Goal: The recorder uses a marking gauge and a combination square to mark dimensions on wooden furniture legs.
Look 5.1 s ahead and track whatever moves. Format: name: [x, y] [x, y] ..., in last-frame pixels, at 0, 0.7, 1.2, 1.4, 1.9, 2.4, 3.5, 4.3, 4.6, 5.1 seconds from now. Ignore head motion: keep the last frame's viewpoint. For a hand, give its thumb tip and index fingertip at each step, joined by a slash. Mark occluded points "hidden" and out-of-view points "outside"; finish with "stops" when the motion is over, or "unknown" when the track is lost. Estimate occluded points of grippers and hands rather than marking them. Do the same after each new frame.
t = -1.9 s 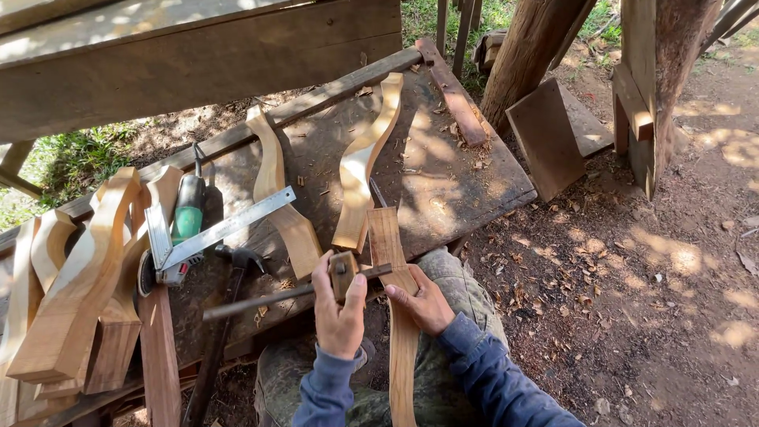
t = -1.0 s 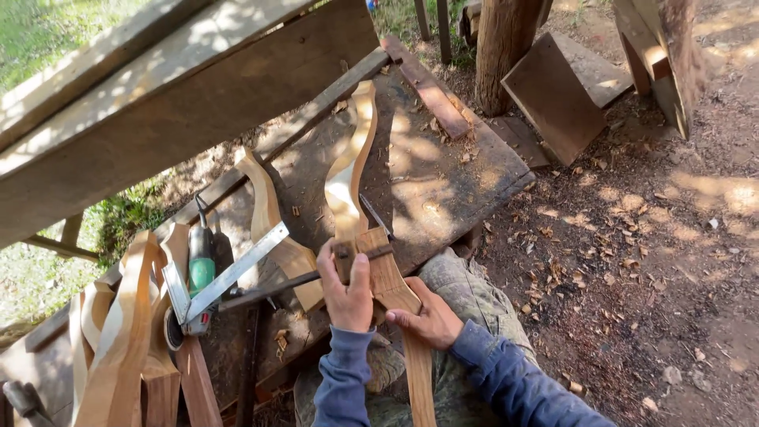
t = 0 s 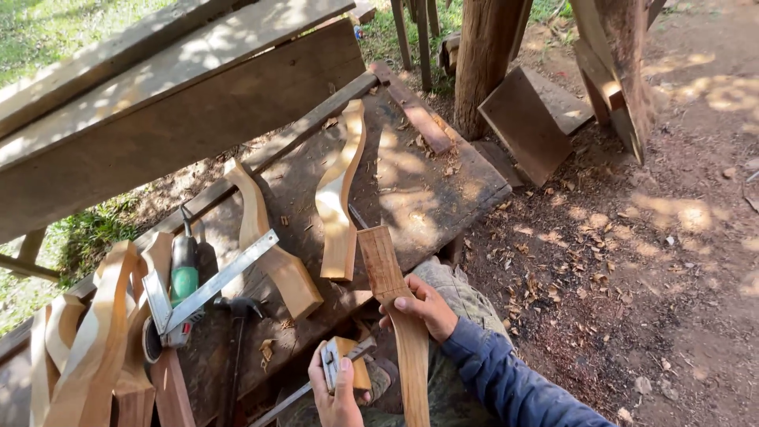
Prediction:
wooden marking gauge: [344, 363] [367, 375] [268, 340] [250, 326] [289, 248] [314, 249] stops
metal square: [213, 286] [213, 286] [213, 286] [213, 286] [213, 286] [218, 298] [270, 258] [272, 256] [271, 258] [280, 275]
left hand: [343, 358]/[324, 344] [367, 364]/[351, 353] [305, 348]/[285, 323] [286, 330]/[272, 304] [309, 258]/[294, 235] [230, 306]/[212, 289] [315, 268]/[309, 236] [313, 268]/[307, 235] [313, 269]/[309, 236] [318, 287]/[315, 254]
right hand: [400, 300]/[391, 289] [406, 286]/[390, 295] [406, 291]/[388, 292] [406, 293]/[389, 289] [403, 298]/[386, 297] [404, 291]/[385, 297] stops

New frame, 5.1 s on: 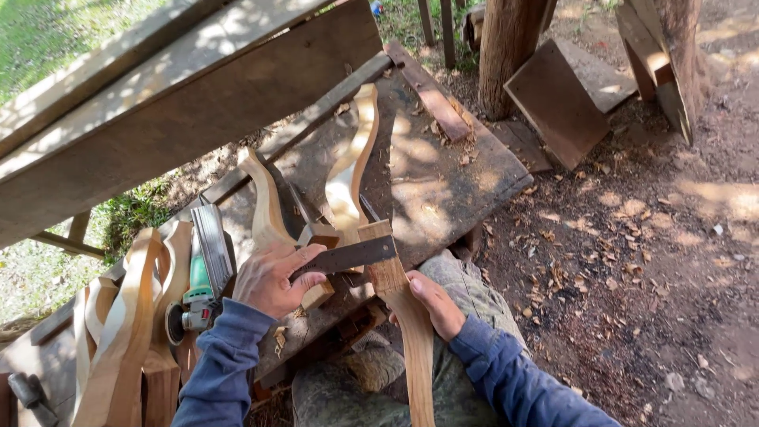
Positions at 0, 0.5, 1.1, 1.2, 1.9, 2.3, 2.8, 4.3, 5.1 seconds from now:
metal square: [285, 268] [294, 291] [295, 295] [295, 295] [295, 299] [299, 307] [307, 326] [287, 279] [298, 278]
curved wooden furniture leg: [413, 320] [415, 322] [415, 323] [415, 323] [416, 324] [416, 325] [418, 325] [421, 314] [432, 317]
left hand: [325, 279]/[322, 246] [333, 304]/[330, 271] [334, 308]/[330, 274] [333, 309]/[329, 275] [333, 311]/[327, 277] [336, 315]/[328, 282] [343, 328]/[331, 293] [305, 311]/[276, 304] [348, 374]/[322, 376]
right hand: [415, 281]/[393, 287] [418, 277]/[395, 285] [416, 279]/[394, 286] [417, 279]/[393, 285] [417, 279]/[396, 284] [417, 279]/[395, 285] [420, 278]/[399, 285] [424, 277]/[403, 269] [425, 279]/[416, 274]

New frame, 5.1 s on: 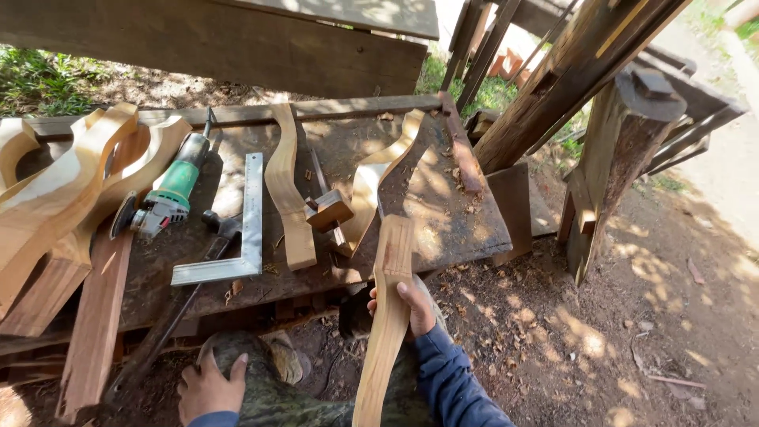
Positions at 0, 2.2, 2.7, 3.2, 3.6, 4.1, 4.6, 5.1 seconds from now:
right hand: [402, 286]/[382, 280] [417, 279]/[389, 274] [418, 281]/[390, 275] [423, 271]/[382, 277] [417, 270]/[380, 274] stops

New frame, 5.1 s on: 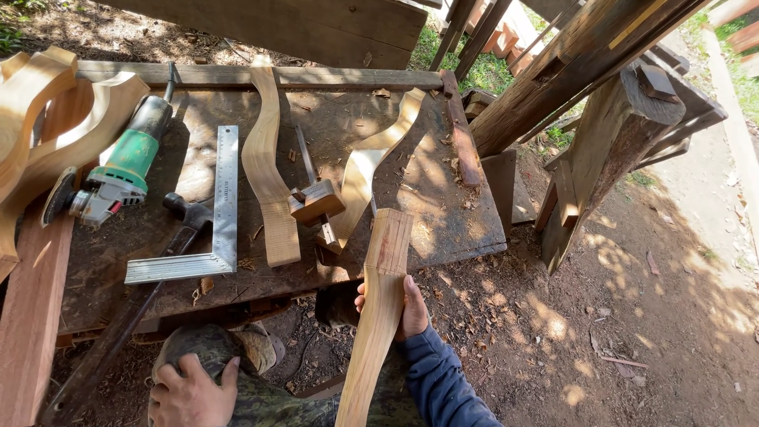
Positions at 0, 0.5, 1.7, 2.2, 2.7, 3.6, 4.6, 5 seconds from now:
wooden marking gauge: [318, 202] [318, 202] [318, 202] [318, 202] [312, 186] [338, 356] [341, 365] [342, 337]
curved wooden furniture leg: [379, 319] [378, 320] [385, 325] [493, 345] [439, 290] [405, 256] stops
left hand: [232, 367]/[182, 372] [232, 369]/[181, 372] [296, 371]/[259, 353] [403, 342]/[410, 326] [365, 218]/[356, 172] [389, 376]/[356, 357] [402, 367]/[368, 329] [400, 343]/[373, 306]
right hand: [410, 277]/[369, 275] [409, 278]/[369, 275] [418, 281]/[379, 273] [557, 343]/[519, 330] [451, 332]/[428, 298] [418, 279]/[383, 272] stops

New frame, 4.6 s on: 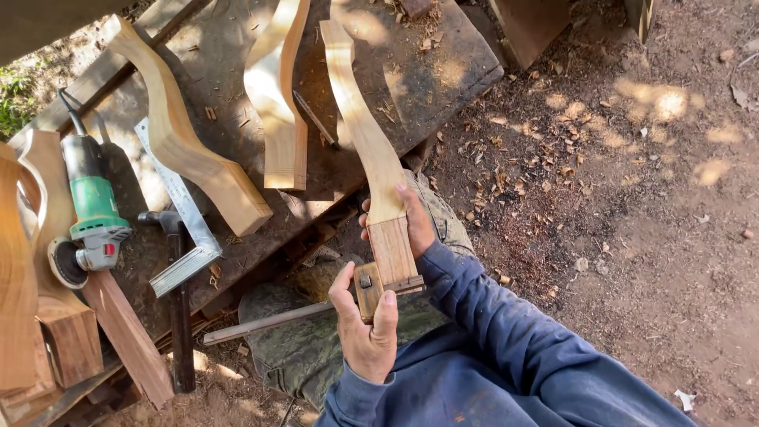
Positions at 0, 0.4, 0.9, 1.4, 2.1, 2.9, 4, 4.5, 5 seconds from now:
wooden marking gauge: [368, 293] [360, 270] [369, 297] [362, 280] [359, 274] [345, 238] [374, 307] [343, 292] [335, 350]
curved wooden furniture leg: [379, 164] [377, 166] [381, 174] [380, 170] [378, 176] [371, 176] [382, 169] [383, 169] [412, 20]
left hand: [386, 295]/[350, 268] [377, 273]/[343, 246] [386, 290]/[348, 260] [382, 285]/[345, 256] [380, 268]/[340, 237] [360, 238]/[330, 215] [393, 299]/[355, 268] [342, 297]/[314, 266] [331, 347]/[308, 333]
right hand: [403, 186]/[371, 198] [402, 189]/[373, 198] [403, 192]/[378, 199] [401, 192]/[376, 204] [402, 198]/[375, 203] [401, 195]/[379, 197] [409, 189]/[385, 192] [413, 196]/[380, 204] [416, 46]/[440, 25]

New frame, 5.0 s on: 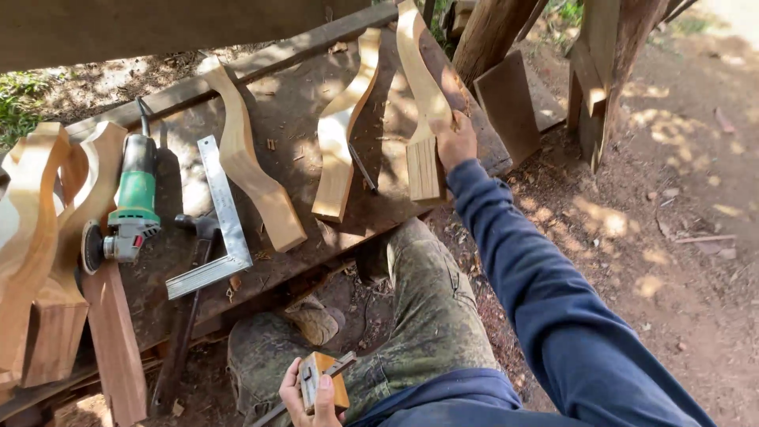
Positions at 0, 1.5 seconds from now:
curved wooden furniture leg: [429, 104] [376, 143]
curved wooden furniture leg: [339, 121] [265, 125]
right hand: [433, 122]/[450, 112] [309, 114]/[275, 81]

